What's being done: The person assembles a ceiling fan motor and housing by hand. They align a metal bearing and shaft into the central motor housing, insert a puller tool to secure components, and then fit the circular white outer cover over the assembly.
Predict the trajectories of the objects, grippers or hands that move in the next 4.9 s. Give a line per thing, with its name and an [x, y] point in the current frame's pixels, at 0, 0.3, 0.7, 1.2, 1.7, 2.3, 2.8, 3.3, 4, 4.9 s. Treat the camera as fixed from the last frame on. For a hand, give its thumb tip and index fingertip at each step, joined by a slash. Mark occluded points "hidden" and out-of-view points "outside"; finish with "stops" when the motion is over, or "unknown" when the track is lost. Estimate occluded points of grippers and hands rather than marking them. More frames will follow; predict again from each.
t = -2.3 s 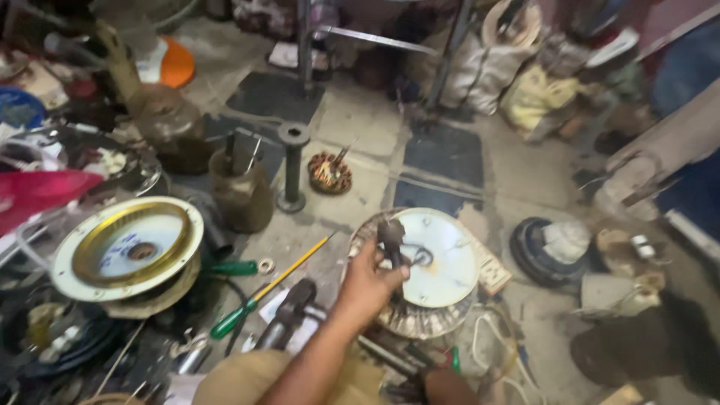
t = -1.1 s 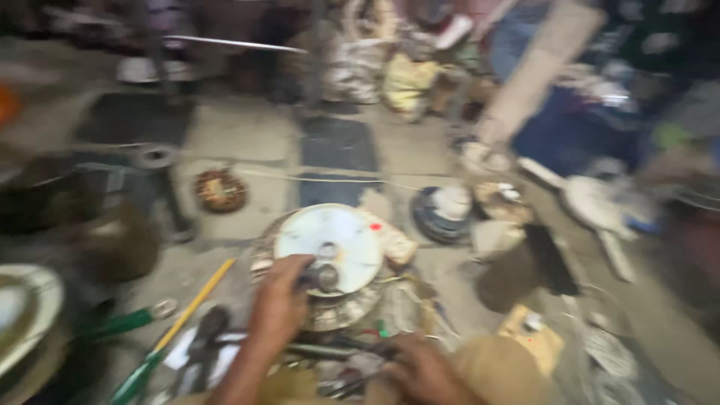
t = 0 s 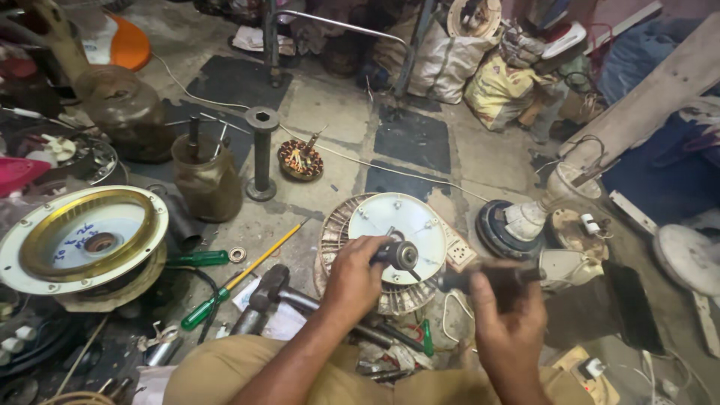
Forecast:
metal bearing puller with T-handle: [397, 254] [401, 266] [402, 263] [396, 269] [368, 255] [435, 271] [371, 251] [336, 273] [477, 300] [414, 272]
dark steel shaft: [493, 277] [504, 279] [463, 261] [494, 247] [487, 332] hidden hidden hidden hidden hidden
left hand: [379, 267]/[388, 242] [377, 268]/[389, 254] [386, 271]/[389, 256] [385, 276]/[389, 257] [394, 259]/[388, 252] [461, 267]/[464, 270] [392, 263]/[388, 254] [357, 289]/[352, 277] [458, 313]/[456, 290] [408, 261]/[400, 261]
right hand: [471, 289]/[480, 275] [494, 288]/[511, 271] [459, 263]/[474, 244] [469, 263]/[486, 241] [462, 322]/[475, 298] [456, 335]/[462, 319] [500, 318]/[493, 310] [564, 326]/[563, 318] [488, 323]/[500, 285] [447, 282]/[439, 273]

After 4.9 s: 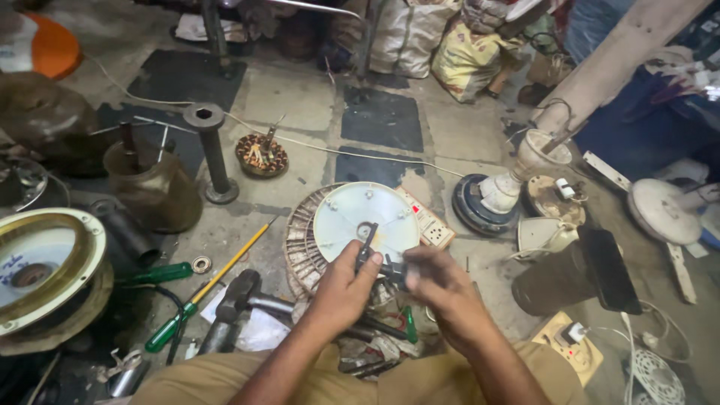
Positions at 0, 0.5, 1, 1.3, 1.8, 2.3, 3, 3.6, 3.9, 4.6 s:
metal bearing puller with T-handle: [385, 269] [390, 267] [386, 266] [385, 260] [383, 260] [385, 261] [385, 263] [337, 234] [407, 289] [415, 289]
left hand: [377, 258]/[370, 258] [371, 254]/[369, 259] [368, 254]/[370, 256] [361, 248]/[366, 257] [362, 248]/[366, 254] [362, 250]/[366, 255] [362, 250]/[366, 260] [316, 229]/[326, 241] [391, 271]/[393, 277] [395, 276]/[397, 276]
right hand: [419, 275]/[413, 265] [415, 293]/[418, 261] [414, 265]/[405, 256] [407, 274]/[408, 251] [412, 271]/[409, 253] [416, 273]/[413, 255] [413, 276]/[411, 259] [563, 267]/[562, 256] [465, 291]/[461, 271] [410, 301]/[418, 266]

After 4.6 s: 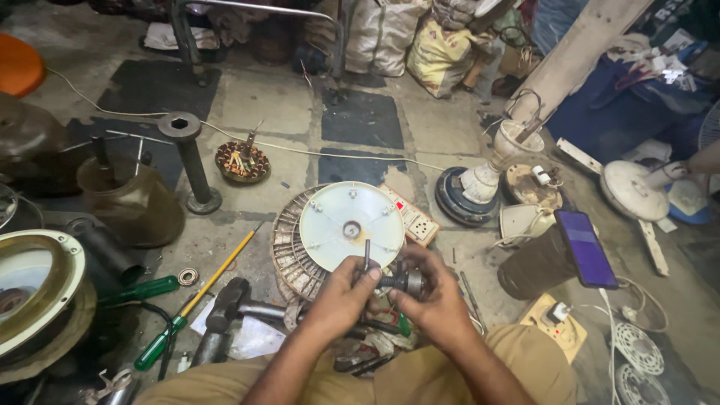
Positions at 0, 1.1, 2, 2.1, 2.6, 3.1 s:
metal bearing puller with T-handle: [396, 281] [370, 269] [355, 251] [358, 256] [355, 248] [343, 244]
left hand: [376, 271]/[378, 270] [353, 260]/[353, 249] [332, 247]/[332, 235] [335, 247]/[336, 238] [330, 243]/[332, 231] [317, 240]/[320, 229]
right hand: [392, 293]/[398, 259] [397, 267]/[390, 264] [378, 286]/[364, 250] [382, 273]/[363, 237] [379, 283]/[367, 240] [414, 243]/[415, 208]

